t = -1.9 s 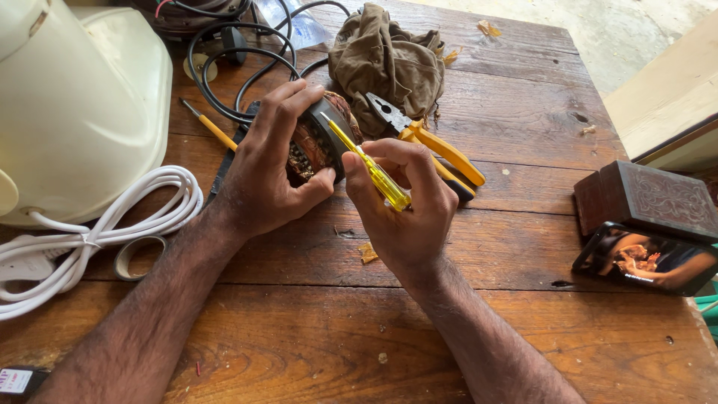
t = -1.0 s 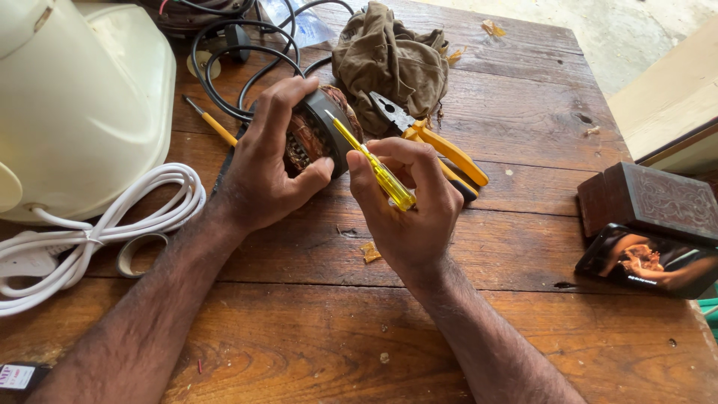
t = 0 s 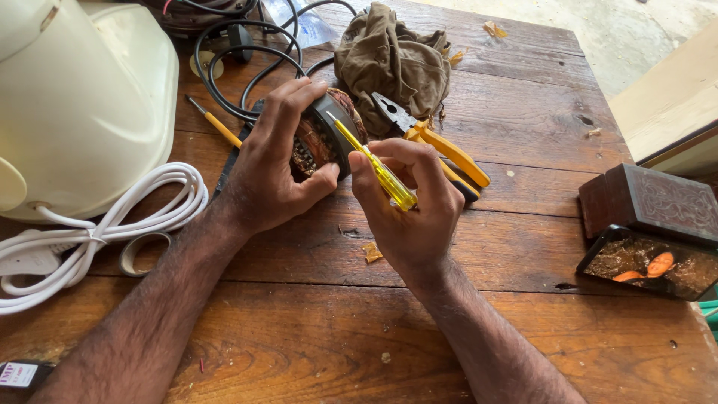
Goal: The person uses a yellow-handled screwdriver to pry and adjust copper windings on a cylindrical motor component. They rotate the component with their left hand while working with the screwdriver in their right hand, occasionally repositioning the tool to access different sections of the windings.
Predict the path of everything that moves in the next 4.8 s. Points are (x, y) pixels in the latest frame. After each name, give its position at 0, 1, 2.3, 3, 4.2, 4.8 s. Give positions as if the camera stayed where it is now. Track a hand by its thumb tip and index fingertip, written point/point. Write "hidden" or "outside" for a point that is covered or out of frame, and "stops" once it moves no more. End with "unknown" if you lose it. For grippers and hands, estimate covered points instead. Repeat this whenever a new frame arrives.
motor stator with copper windings: (323, 137) (324, 135) (295, 116) (291, 125) (308, 131) (307, 130)
translucent yellow tester screwdriver: (378, 167) (378, 166) hidden (351, 143) (341, 172) (335, 176)
left hand: (330, 168)/(319, 84) (331, 168)/(320, 85) (301, 154)/(281, 61) (302, 165)/(279, 75) (330, 171)/(294, 112) (333, 172)/(294, 111)
right hand: (356, 162)/(377, 149) (359, 160)/(379, 149) (446, 198)/(473, 213) (358, 145)/(374, 141) (330, 174)/(343, 165) (322, 180)/(334, 169)

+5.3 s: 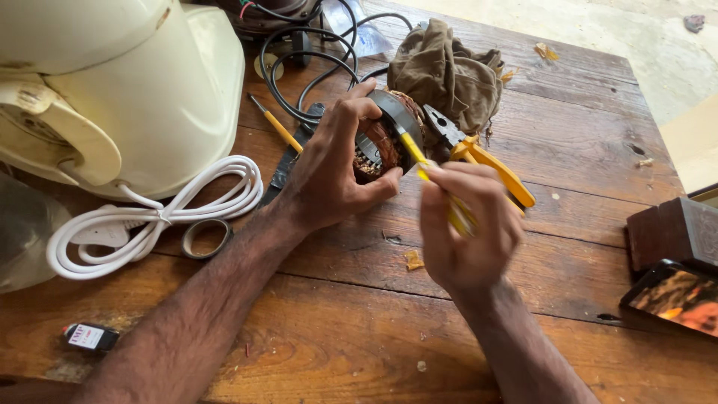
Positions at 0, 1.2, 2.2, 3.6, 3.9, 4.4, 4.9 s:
motor stator with copper windings: (385, 135) (401, 138) (397, 139) stops
translucent yellow tester screwdriver: (435, 182) (439, 186) (444, 183) (449, 187) stops
left hand: (394, 172)/(375, 116) (409, 173)/(385, 113) (404, 155)/(386, 120) (406, 158)/(388, 124) (404, 156)/(387, 121) (405, 155)/(390, 130) (401, 153)/(394, 145)

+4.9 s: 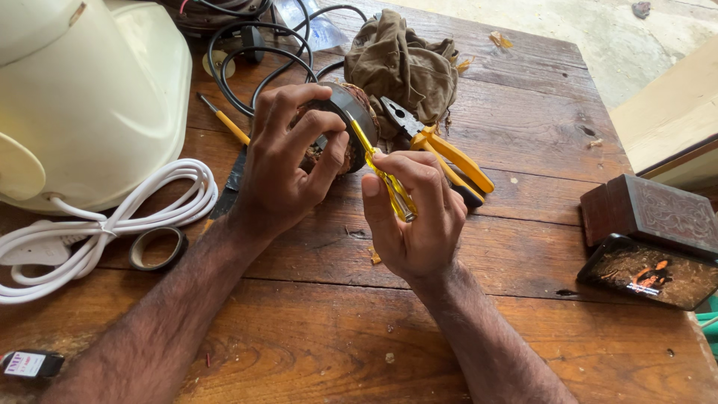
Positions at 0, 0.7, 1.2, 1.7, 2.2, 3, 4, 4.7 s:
left hand: (344, 138)/(336, 130) (359, 157)/(333, 104) (359, 158)/(333, 103) (355, 157)/(331, 105) (352, 150)/(331, 98) (354, 154)/(330, 98) (366, 169)/(335, 84) (368, 171)/(337, 82)
right hand: (367, 177)/(384, 160) (365, 174)/(382, 158) (366, 172)/(383, 156) (364, 174)/(385, 155) (367, 173)/(390, 156) (367, 174)/(390, 155) (373, 176)/(400, 155) (372, 176)/(400, 154)

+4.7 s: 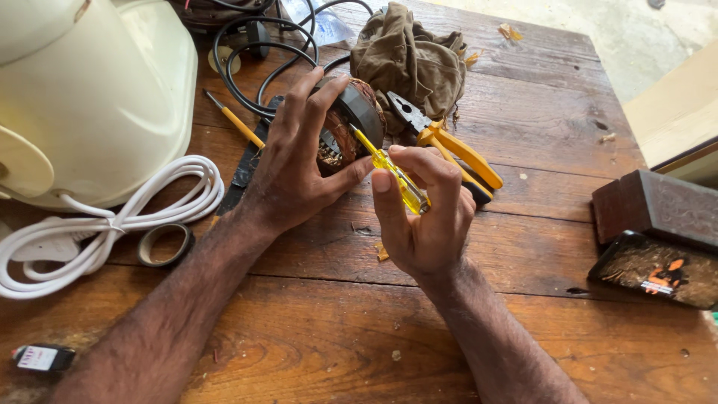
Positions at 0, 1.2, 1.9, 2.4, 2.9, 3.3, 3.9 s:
motor stator with copper windings: (347, 123) (338, 123) (331, 121) (332, 120) (351, 105) (380, 52) outside
translucent yellow tester screwdriver: (390, 169) (396, 152) (387, 158) (393, 158) (394, 143) (424, 94) (438, 14)
left hand: (374, 170)/(342, 79) (372, 166)/(335, 76) (363, 165)/(329, 78) (362, 161)/(325, 76) (382, 151)/(350, 57) (401, 110)/(378, 3) (406, 58)/outside
right hand: (378, 176)/(406, 154) (375, 157)/(404, 143) (373, 156)/(398, 151) (379, 161)/(397, 154) (384, 146)/(400, 139) (406, 101)/(428, 84) (413, 37)/outside

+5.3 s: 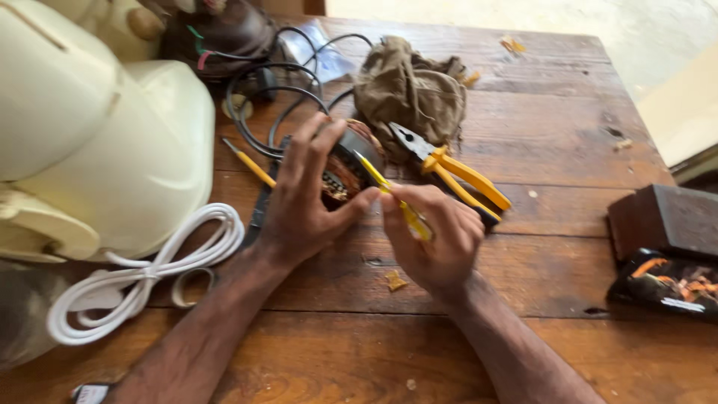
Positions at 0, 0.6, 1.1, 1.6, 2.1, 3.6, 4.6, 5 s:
motor stator with copper windings: (348, 163) (334, 157) (332, 153) (326, 155) (330, 154) (326, 152) (339, 156) (345, 158)
translucent yellow tester screwdriver: (394, 196) (360, 214) (354, 212) (351, 211) (357, 211) (382, 197) (380, 211) (381, 211)
left hand: (377, 197)/(340, 122) (366, 191)/(324, 119) (366, 188)/(325, 113) (364, 192)/(322, 115) (365, 191)/(324, 117) (335, 170)/(313, 128) (327, 162)/(323, 148) (332, 167)/(332, 151)
right hand: (385, 196)/(395, 192) (341, 214)/(357, 211) (336, 217)/(352, 211) (334, 212)/(350, 213) (341, 208)/(354, 209) (366, 200)/(381, 198) (364, 214)/(378, 208) (365, 214)/(380, 208)

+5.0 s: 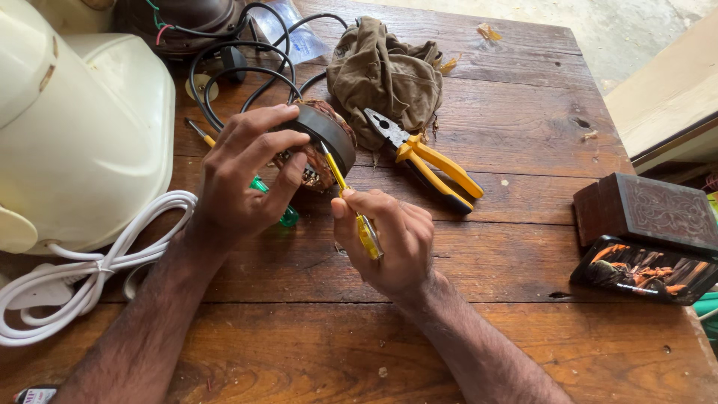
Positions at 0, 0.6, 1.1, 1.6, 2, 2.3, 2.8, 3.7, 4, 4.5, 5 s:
motor stator with copper windings: (315, 146) (316, 146) (311, 146) (304, 146) (304, 148) (312, 151) (307, 158) (296, 147) stops
left hand: (301, 155)/(301, 138) (307, 150)/(303, 140) (305, 143)/(301, 134) (314, 154)/(294, 139) (309, 151)/(299, 147) (314, 158)/(303, 156) (305, 143)/(293, 143) (280, 133)/(274, 133) (285, 143)/(271, 135) (273, 132)/(271, 130) (285, 140)/(269, 133)

